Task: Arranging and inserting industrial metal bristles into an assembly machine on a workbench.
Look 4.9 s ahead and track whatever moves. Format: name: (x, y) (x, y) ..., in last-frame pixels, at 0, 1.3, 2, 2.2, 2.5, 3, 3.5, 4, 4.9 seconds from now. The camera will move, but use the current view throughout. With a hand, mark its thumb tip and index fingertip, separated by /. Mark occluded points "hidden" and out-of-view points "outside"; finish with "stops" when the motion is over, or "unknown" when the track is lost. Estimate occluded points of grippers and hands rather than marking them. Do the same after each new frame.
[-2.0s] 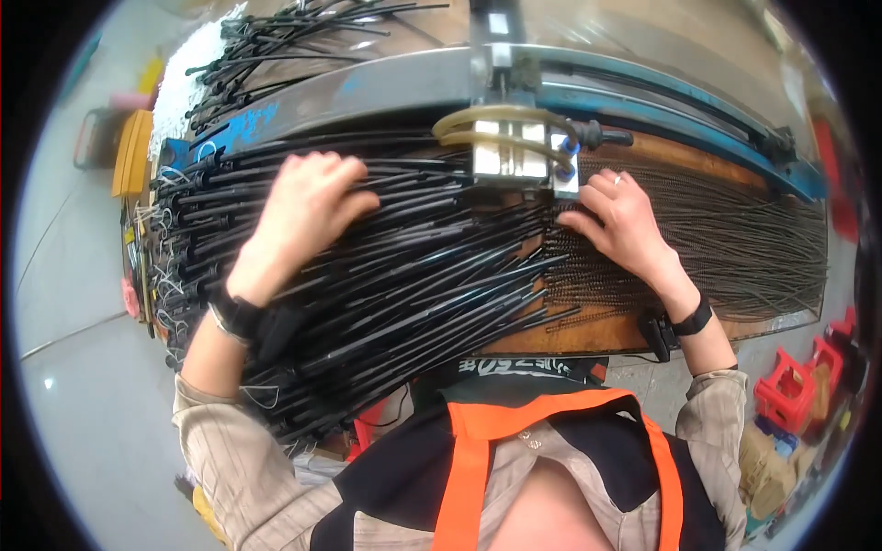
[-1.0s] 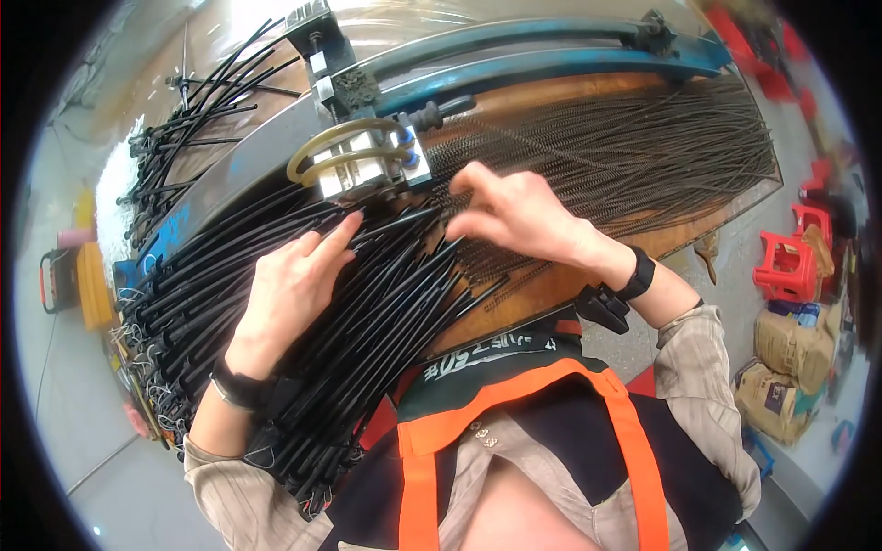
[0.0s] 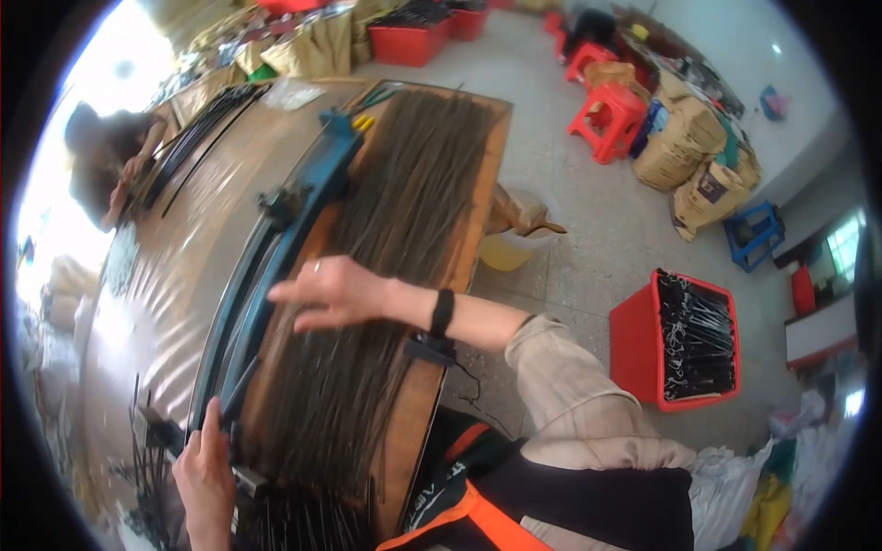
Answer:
black umbrella shaft: (204, 444) (211, 423) (262, 444) (262, 446) (261, 441) (215, 432) (214, 485) (215, 512) outside
long coil spring: (361, 220) (384, 237) (451, 237) (463, 236) (464, 239) (393, 251) (325, 289) (337, 333) (86, 373)
left hand: (207, 444)/(199, 407) (230, 404)/(231, 377) (296, 445)/(300, 418) (296, 446)/(299, 418) (291, 442)/(295, 411) (232, 430)/(225, 390) (223, 492)/(210, 458) (214, 512)/(204, 476) outside
right hand: (302, 308)/(288, 280) (313, 287)/(330, 296) (413, 127)/(407, 120) (417, 128)/(411, 118) (415, 124)/(408, 108) (345, 273)/(346, 285) (253, 396)/(250, 389) (258, 431)/(228, 415) (173, 469)/(169, 462)

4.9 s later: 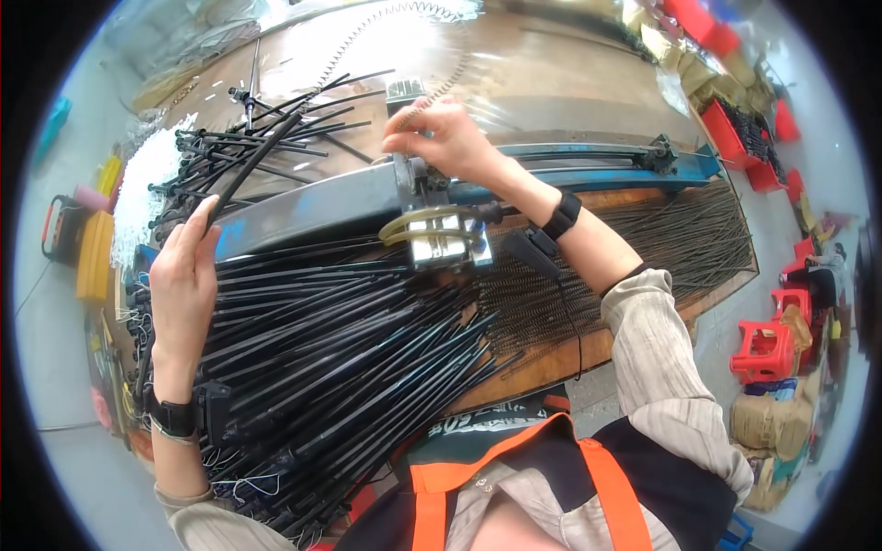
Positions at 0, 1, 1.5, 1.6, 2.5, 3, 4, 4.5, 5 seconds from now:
black umbrella shaft: (204, 227) (287, 194) (295, 189) (294, 192) (331, 145) hidden hidden hidden hidden
long coil spring: (407, 7) (544, 145) (535, 145) hidden hidden hidden hidden hidden hidden
black umbrella shaft: hidden hidden hidden hidden hidden hidden (346, 415) (354, 394) (509, 233)
long coil spring: hidden hidden hidden hidden hidden hidden hidden (604, 291) (677, 283)
left hand: (211, 228)/(212, 188) (368, 177)/(355, 175) (374, 171)/(366, 170) (368, 171)/(357, 174) (354, 150)/(350, 143) (408, 347)/(404, 342) (419, 357)/(418, 346) (454, 371)/(453, 359) (509, 238)/(557, 214)
right hand: (384, 146)/(384, 138) (621, 146)/(623, 144) (603, 160)/(598, 146) (577, 184)/(571, 168) (528, 247)/(527, 231) (529, 350)/(522, 344) (518, 308)/(513, 302) (523, 326)/(504, 315) (611, 256)/(627, 229)

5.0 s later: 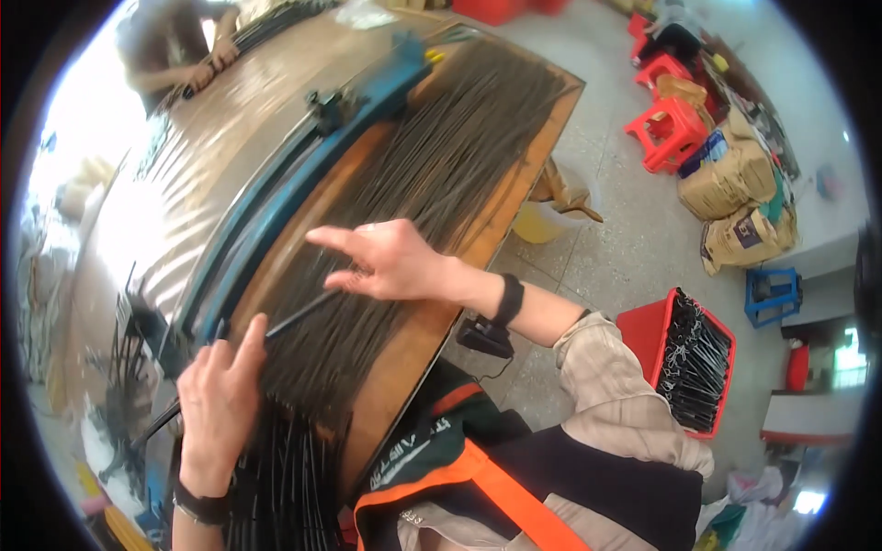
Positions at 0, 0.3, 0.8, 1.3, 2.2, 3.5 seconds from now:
black umbrella shaft: (214, 379) (222, 321) (233, 305) (227, 329) (171, 362) (117, 498)
long coil spring: (448, 207) (457, 149) (438, 132) (456, 149) (376, 183) (91, 264)
left hand: (227, 371)/(231, 321) (239, 306)/(246, 259) (256, 288)/(260, 255) (254, 306)/(259, 272) (182, 347)/(183, 308) (118, 495)/(105, 483)
right hand: (346, 262)/(339, 222) (360, 185)/(358, 156) (376, 152)/(377, 140) (456, 103)/(462, 110) (335, 223)/(336, 210) (143, 356)/(143, 351)

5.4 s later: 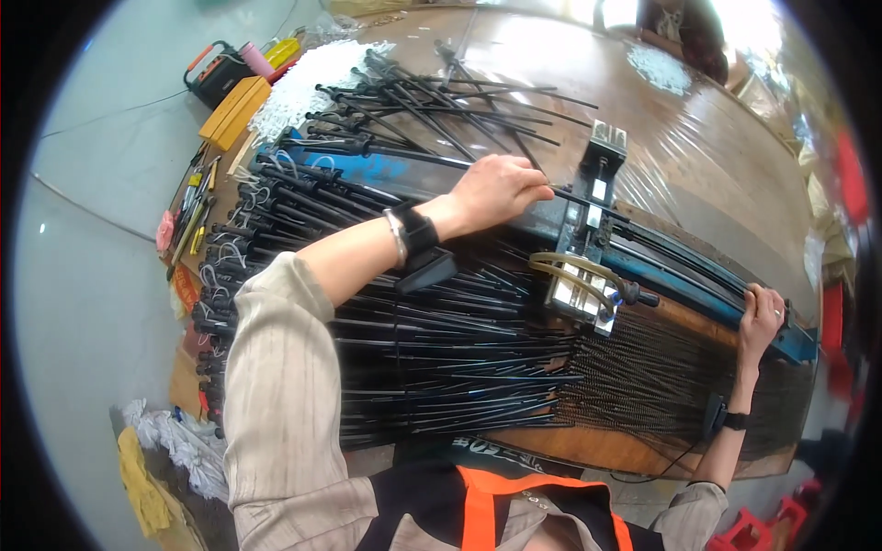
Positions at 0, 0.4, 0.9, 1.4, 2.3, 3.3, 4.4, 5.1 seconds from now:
black umbrella shaft: (462, 164) (486, 166) (501, 157) hidden hidden hidden hidden hidden
black umbrella shaft: hidden hidden hidden hidden (440, 354) (652, 272) (655, 240) (470, 80)
long coil spring: hidden hidden hidden hidden (683, 401) (741, 398) (756, 401) (711, 164)
left hand: (550, 190)/(538, 186) (535, 179)/(523, 176) (523, 164)/(521, 158) (468, 173)/(480, 162) (482, 364)/(485, 357) (660, 293)/(692, 294) (658, 258)/(691, 265) (480, 82)/(480, 63)
right hand: (752, 293)/(755, 286) (664, 319)/(672, 301) (633, 291)/(639, 279) (596, 429)/(599, 419) (580, 363)/(579, 357) (719, 368)/(737, 355) (721, 365)/(736, 345) (691, 284)/(694, 278)

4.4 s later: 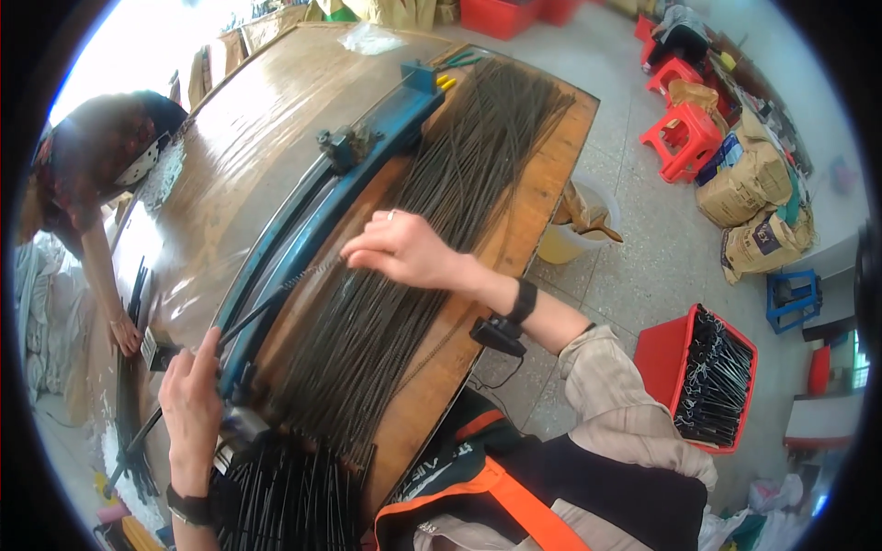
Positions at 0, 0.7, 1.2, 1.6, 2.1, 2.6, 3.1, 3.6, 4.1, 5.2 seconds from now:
black umbrella shaft: (190, 379) (119, 445) (167, 512) (167, 496) (178, 490) (188, 435) (190, 435) (190, 429) (158, 434) (158, 410)
long coil spring: (420, 207) (170, 245) (101, 334) (96, 318) (222, 306) (273, 241) hidden hidden hidden hidden
left hand: (215, 361)/(222, 326) (117, 453)/(107, 444) (158, 520)/(149, 513) (157, 505)/(148, 498) (173, 490)/(167, 481) (191, 407)/(191, 409) (190, 404)/(192, 409) (188, 405)/(188, 412) (165, 419)/(162, 422) (236, 503)/(231, 489)
right hand: (339, 282)/(324, 254) (270, 289)/(269, 279) (180, 391)/(176, 385) (174, 397)/(176, 388) (267, 227)/(263, 233) (312, 176)/(315, 172) (289, 273)/(267, 267) (279, 353)/(260, 343) (303, 373)/(283, 360) (308, 396)/(309, 383)

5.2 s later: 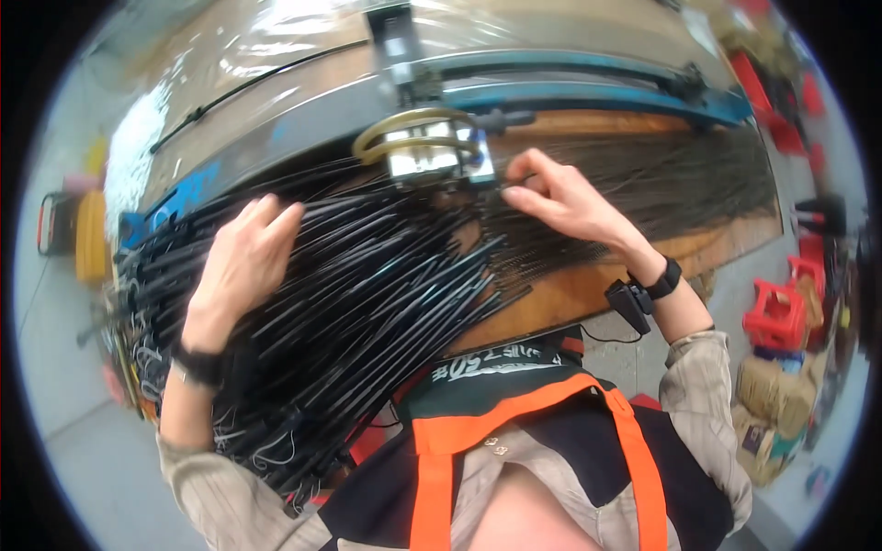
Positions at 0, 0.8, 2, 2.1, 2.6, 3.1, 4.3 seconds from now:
black umbrella shaft: (255, 237) (342, 260) (495, 112) (500, 66) (551, 86) (440, 84) (142, 146)
long coil spring: (634, 172) (666, 212) (703, 207) (716, 175) (741, 195) (710, 175) outside
left hand: (289, 231)/(301, 211) (366, 265)/(382, 239) (505, 127)/(546, 124) (518, 102)/(557, 96) (568, 120)/(593, 114) (455, 95)/(483, 77) (151, 142)/(145, 115)
right hand: (514, 195)/(523, 186) (521, 220)/(511, 206) (618, 171)/(627, 128) (659, 162)/(668, 134) (687, 157)/(706, 143) (634, 142)/(635, 136) (406, 41)/(400, 36)

